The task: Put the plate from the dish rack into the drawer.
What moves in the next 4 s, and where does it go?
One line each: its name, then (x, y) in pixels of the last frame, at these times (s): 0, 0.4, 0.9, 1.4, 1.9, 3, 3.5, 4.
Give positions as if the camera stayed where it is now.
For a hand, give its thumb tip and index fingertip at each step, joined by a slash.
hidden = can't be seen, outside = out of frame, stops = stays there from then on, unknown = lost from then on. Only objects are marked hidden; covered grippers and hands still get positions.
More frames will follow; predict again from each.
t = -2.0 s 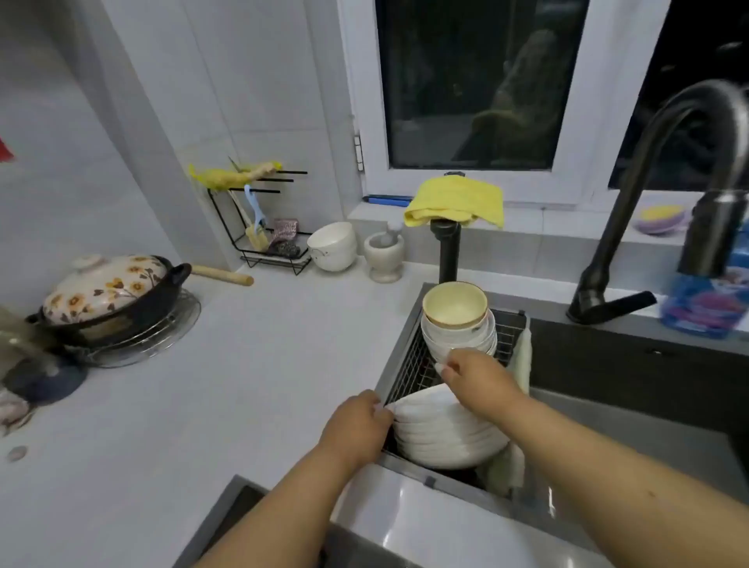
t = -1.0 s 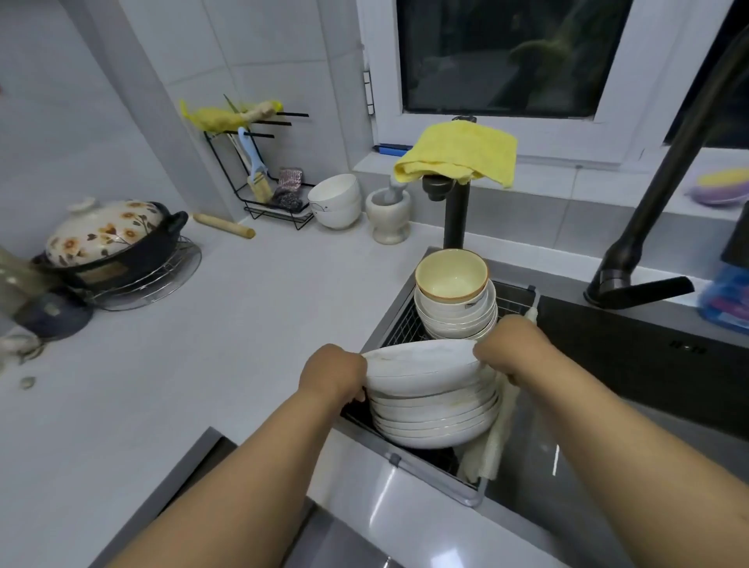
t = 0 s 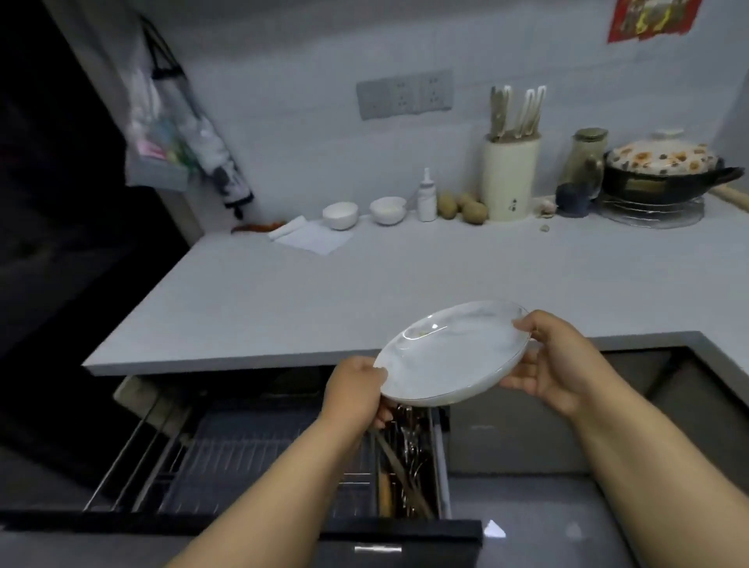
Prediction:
white marbled plate: (452, 353) (281, 408) (219, 422) (203, 425) (197, 421) (189, 414) stops
left hand: (377, 377)/(394, 378) (135, 452)/(146, 456) (80, 474)/(48, 468) (98, 456)/(90, 451) (116, 470)/(100, 469) (110, 467)/(98, 465) (178, 453)/(169, 448) (305, 395)/(309, 410)
right hand: (513, 326)/(497, 327) (294, 379)/(295, 381) (214, 398)/(221, 401) (183, 402)/(198, 398) (168, 389)/(180, 387) (163, 419)/(171, 429) (225, 413)/(228, 424) (363, 371)/(358, 385)

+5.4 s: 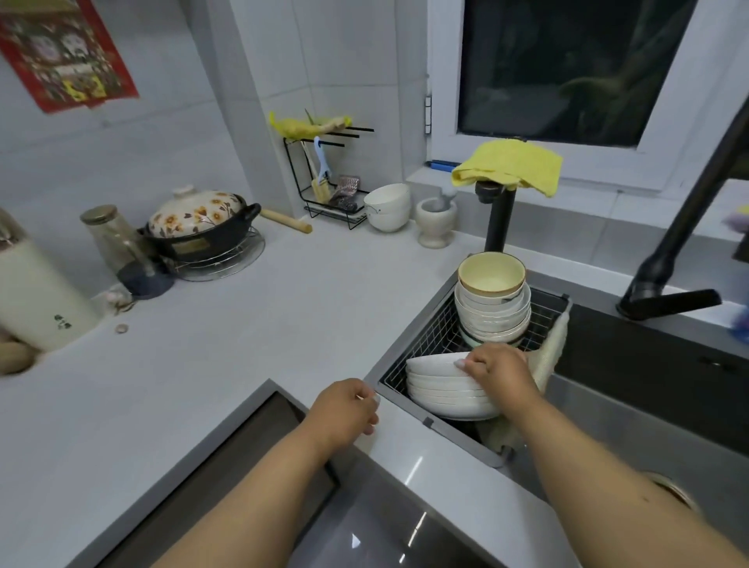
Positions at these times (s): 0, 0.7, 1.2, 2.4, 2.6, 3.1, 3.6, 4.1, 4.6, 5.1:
white marbled plate: (447, 365) (365, 361) outside hidden outside outside outside hidden outside hidden
left hand: (375, 396)/(376, 407) (312, 362)/(346, 386) outside unknown
right hand: (456, 357)/(470, 374) (381, 344)/(393, 355) (127, 471)/(155, 451) unknown

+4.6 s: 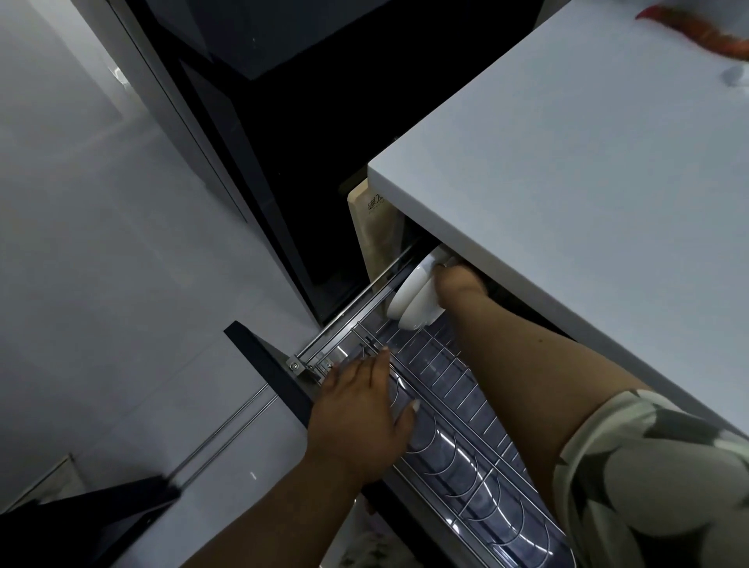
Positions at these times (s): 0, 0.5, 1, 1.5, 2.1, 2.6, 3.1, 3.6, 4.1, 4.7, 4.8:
left hand: (414, 400)/(385, 341) (415, 395)/(387, 337) (520, 435)/(472, 360) outside unknown
right hand: (433, 259)/(440, 270) (448, 298)/(479, 308) (584, 368)/(573, 364) outside unknown

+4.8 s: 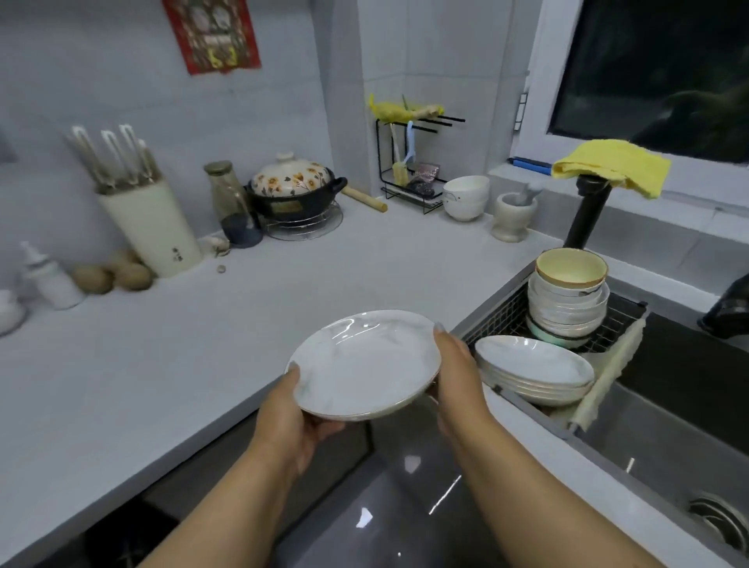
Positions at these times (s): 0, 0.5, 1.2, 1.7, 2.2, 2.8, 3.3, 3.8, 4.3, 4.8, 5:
white marbled plate: (365, 364) outside outside outside outside outside outside outside outside stops
left hand: (296, 362)/(323, 365) outside unknown
right hand: (433, 324)/(422, 330) (66, 531)/(39, 550) outside outside outside outside outside outside outside outside (97, 507)/(98, 528)

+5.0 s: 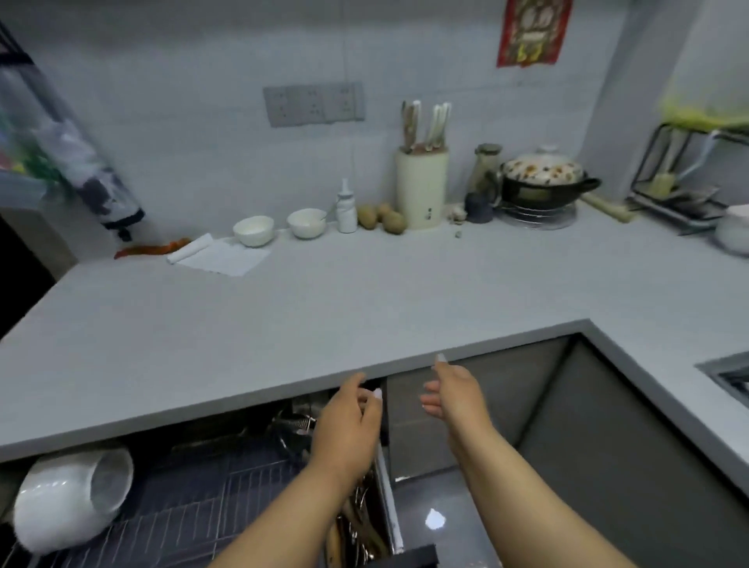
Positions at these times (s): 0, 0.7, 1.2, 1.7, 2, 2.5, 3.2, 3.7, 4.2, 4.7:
white marbled plate: hidden outside outside outside outside (746, 330) (387, 412) (200, 511) (139, 493) (122, 482)
left hand: (376, 387)/(367, 366) (679, 346)/(676, 344) (748, 356)/(747, 358) outside outside (663, 331)/(674, 327) (331, 421)/(346, 419) outside (20, 567)/outside (50, 550)/(17, 540)
right hand: (439, 356)/(430, 371) outside outside outside outside outside (437, 389)/(420, 385) (247, 462)/(245, 465) (160, 466)/(168, 462) (120, 463)/(134, 461)

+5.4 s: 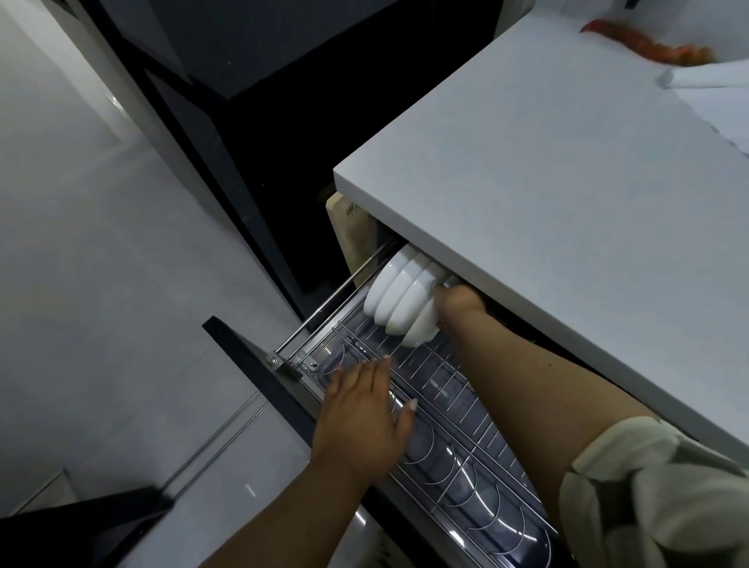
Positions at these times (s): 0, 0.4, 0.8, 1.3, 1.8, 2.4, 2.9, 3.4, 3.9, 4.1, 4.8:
left hand: (411, 396)/(388, 349) (408, 393)/(384, 348) (420, 399)/(395, 352) outside/(591, 536) outside unknown
right hand: (429, 278)/(434, 297) (433, 277)/(444, 298) (481, 341)/(467, 363) (746, 547)/(701, 559) outside unknown

